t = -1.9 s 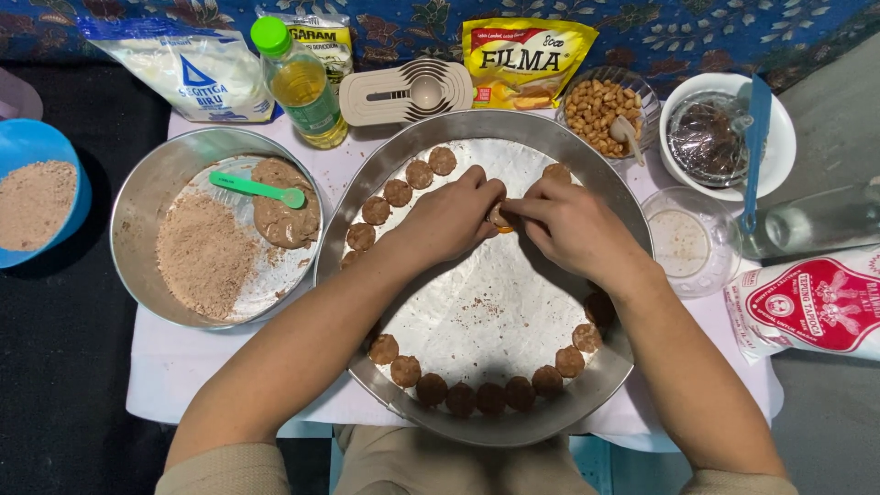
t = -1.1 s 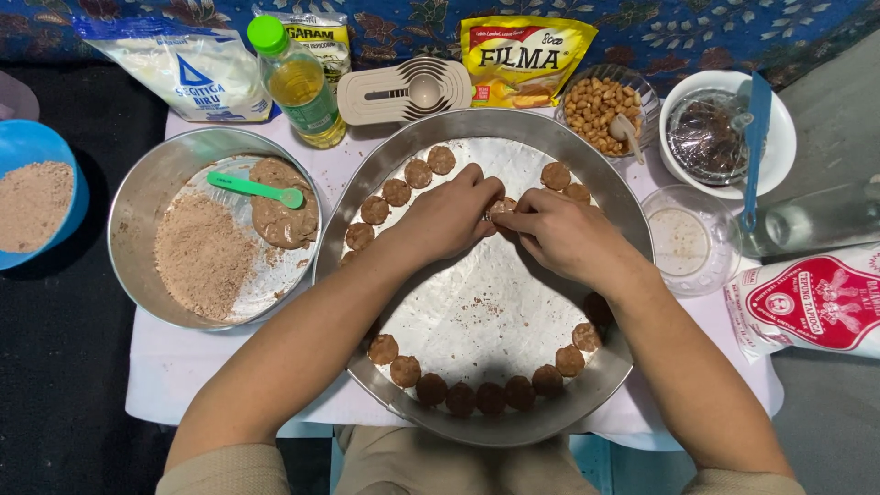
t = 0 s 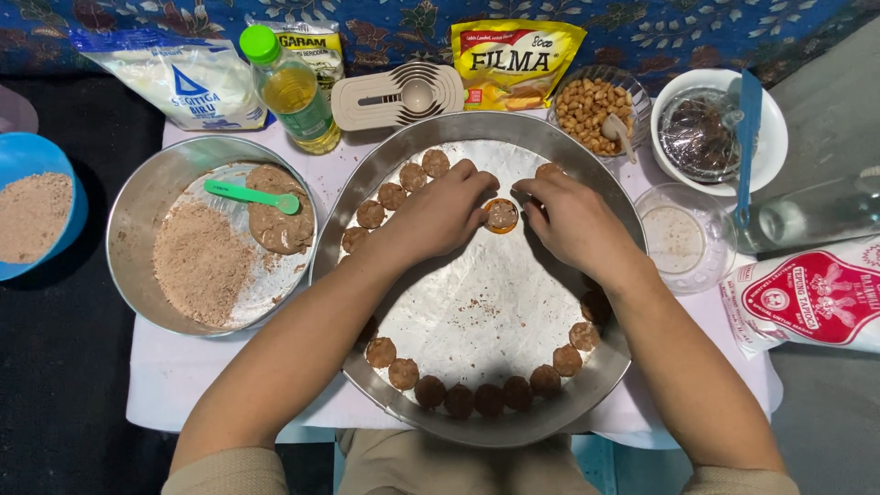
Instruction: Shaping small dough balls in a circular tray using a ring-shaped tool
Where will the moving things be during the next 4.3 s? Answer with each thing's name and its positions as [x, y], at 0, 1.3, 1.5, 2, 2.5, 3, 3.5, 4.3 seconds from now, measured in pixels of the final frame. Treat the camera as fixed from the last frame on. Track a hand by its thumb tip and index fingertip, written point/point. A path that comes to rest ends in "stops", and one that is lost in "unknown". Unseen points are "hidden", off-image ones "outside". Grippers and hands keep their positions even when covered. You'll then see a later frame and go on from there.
left hand: [484, 214]/[490, 191] [487, 283]/[497, 217] [498, 290]/[497, 215] [501, 290]/[504, 214] [505, 296]/[498, 217] [503, 289]/[499, 215] [510, 285]/[500, 213] [508, 275]/[500, 209]
right hand: [527, 208]/[516, 189] [506, 232]/[507, 204] [506, 233]/[506, 205] [506, 231]/[509, 213] [504, 233]/[505, 206] stops

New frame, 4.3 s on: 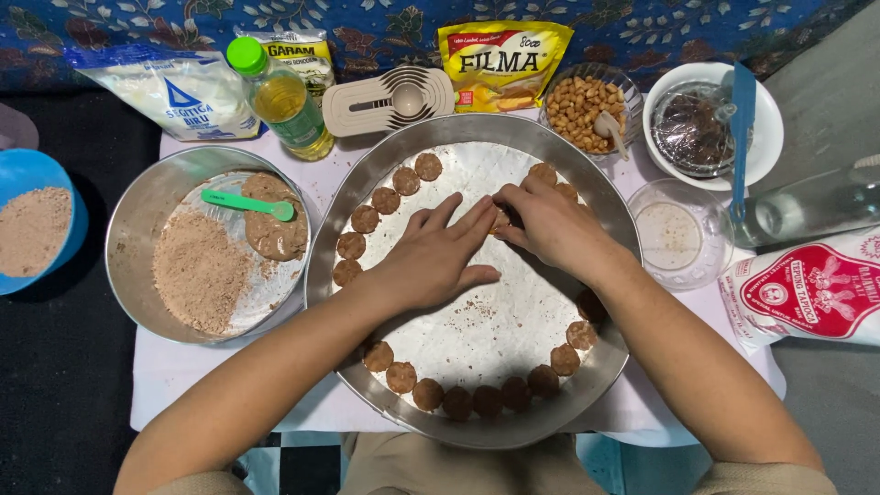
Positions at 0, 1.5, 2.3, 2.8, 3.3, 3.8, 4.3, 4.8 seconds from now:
left hand: [501, 276]/[493, 210] [496, 291]/[492, 218] [498, 292]/[493, 218] [497, 291]/[495, 217] [495, 289]/[493, 218] [495, 289]/[495, 217] [488, 289]/[489, 216] [487, 291]/[487, 220]
right hand: [498, 233]/[499, 205] [530, 248]/[512, 202] [535, 267]/[508, 221] [532, 256]/[507, 210] [535, 247]/[506, 205] [537, 252]/[510, 205] [533, 242]/[499, 210] [536, 253]/[500, 210]

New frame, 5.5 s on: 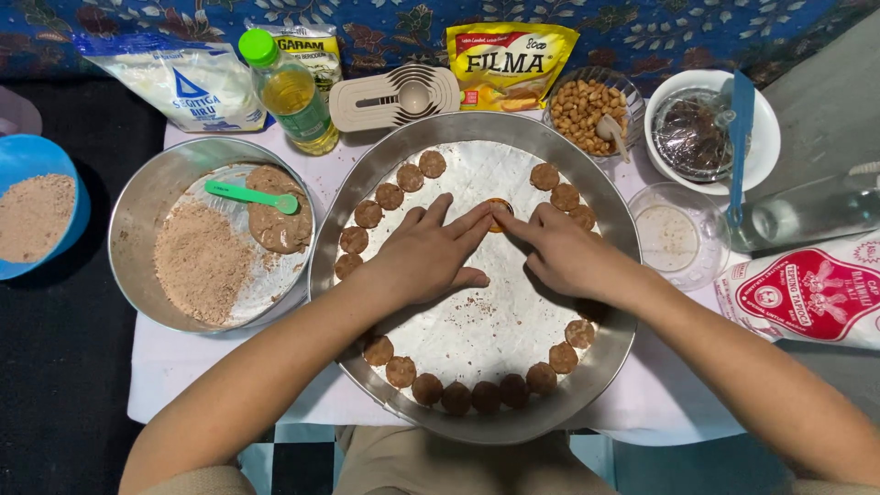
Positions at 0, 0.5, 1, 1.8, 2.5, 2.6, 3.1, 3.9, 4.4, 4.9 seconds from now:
left hand: [491, 283]/[490, 220] [487, 282]/[490, 217] [491, 282]/[494, 211] [486, 246]/[486, 194] [485, 271]/[490, 214] [479, 248]/[485, 195] [471, 251]/[484, 205] [488, 272]/[496, 210] [492, 277]/[496, 212] [484, 262]/[495, 214]
right hand: [535, 257]/[500, 213] [532, 241]/[500, 213] [534, 253]/[503, 210] [534, 260]/[508, 206] [535, 262]/[504, 222] [533, 253]/[504, 208] [515, 246]/[491, 225] [529, 255]/[502, 205] [536, 246]/[503, 209] [531, 258]/[506, 210]

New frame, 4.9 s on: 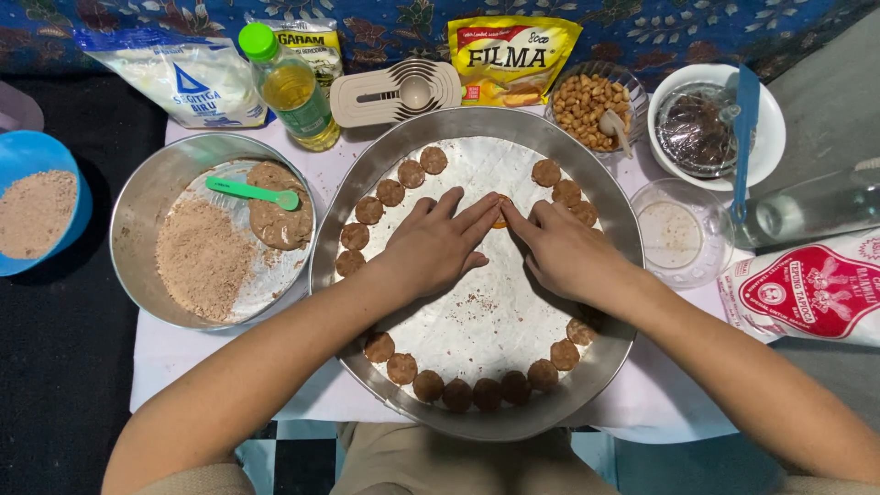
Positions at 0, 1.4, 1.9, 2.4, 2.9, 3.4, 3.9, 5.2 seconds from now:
left hand: [486, 258]/[497, 210] [493, 260]/[494, 196] [485, 263]/[493, 209] [480, 270]/[489, 223] [481, 269]/[491, 224] [479, 266]/[490, 225] [463, 248]/[470, 221] [465, 259]/[483, 220]
right hand: [533, 255]/[508, 206] [542, 242]/[516, 196] [533, 243]/[502, 210] [522, 227]/[493, 203] [520, 227]/[495, 206] [515, 225]/[490, 208] [526, 230]/[500, 193] [523, 244]/[511, 223]

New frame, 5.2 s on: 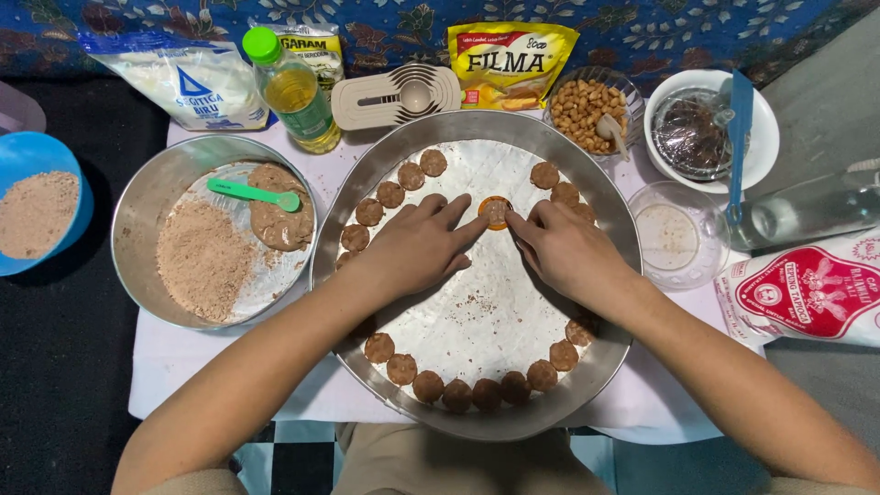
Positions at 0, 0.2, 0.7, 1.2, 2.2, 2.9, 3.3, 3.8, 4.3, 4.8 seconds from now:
left hand: [466, 260]/[483, 221] [465, 255]/[482, 218] [271, 176]/[271, 170] [278, 195]/[293, 186] [287, 179]/[281, 180] [486, 221]/[479, 183] [476, 186]/[477, 180] [465, 219]/[470, 215] stops
right hand: [523, 245]/[511, 224] [522, 247]/[509, 223] [533, 243]/[520, 220] [534, 248]/[521, 228] [541, 252]/[529, 232] [491, 226]/[479, 202] [504, 197]/[498, 188] [500, 209]/[490, 203] [510, 218]/[490, 208] [519, 218]/[498, 205]

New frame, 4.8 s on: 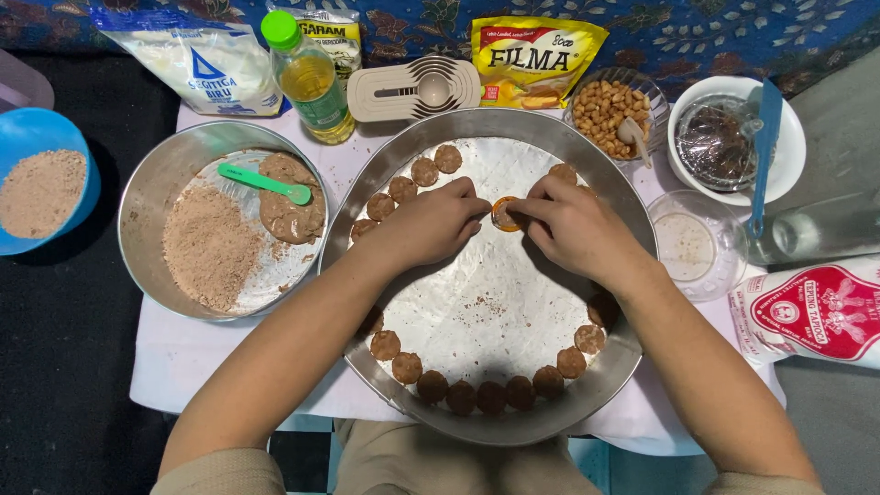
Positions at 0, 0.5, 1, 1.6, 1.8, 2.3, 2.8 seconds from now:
right hand: [532, 222]/[511, 207] [527, 241]/[506, 221] [523, 239]/[507, 224] [521, 237]/[505, 225] [524, 232]/[507, 217] [525, 244]/[503, 223] [515, 232]/[511, 194]

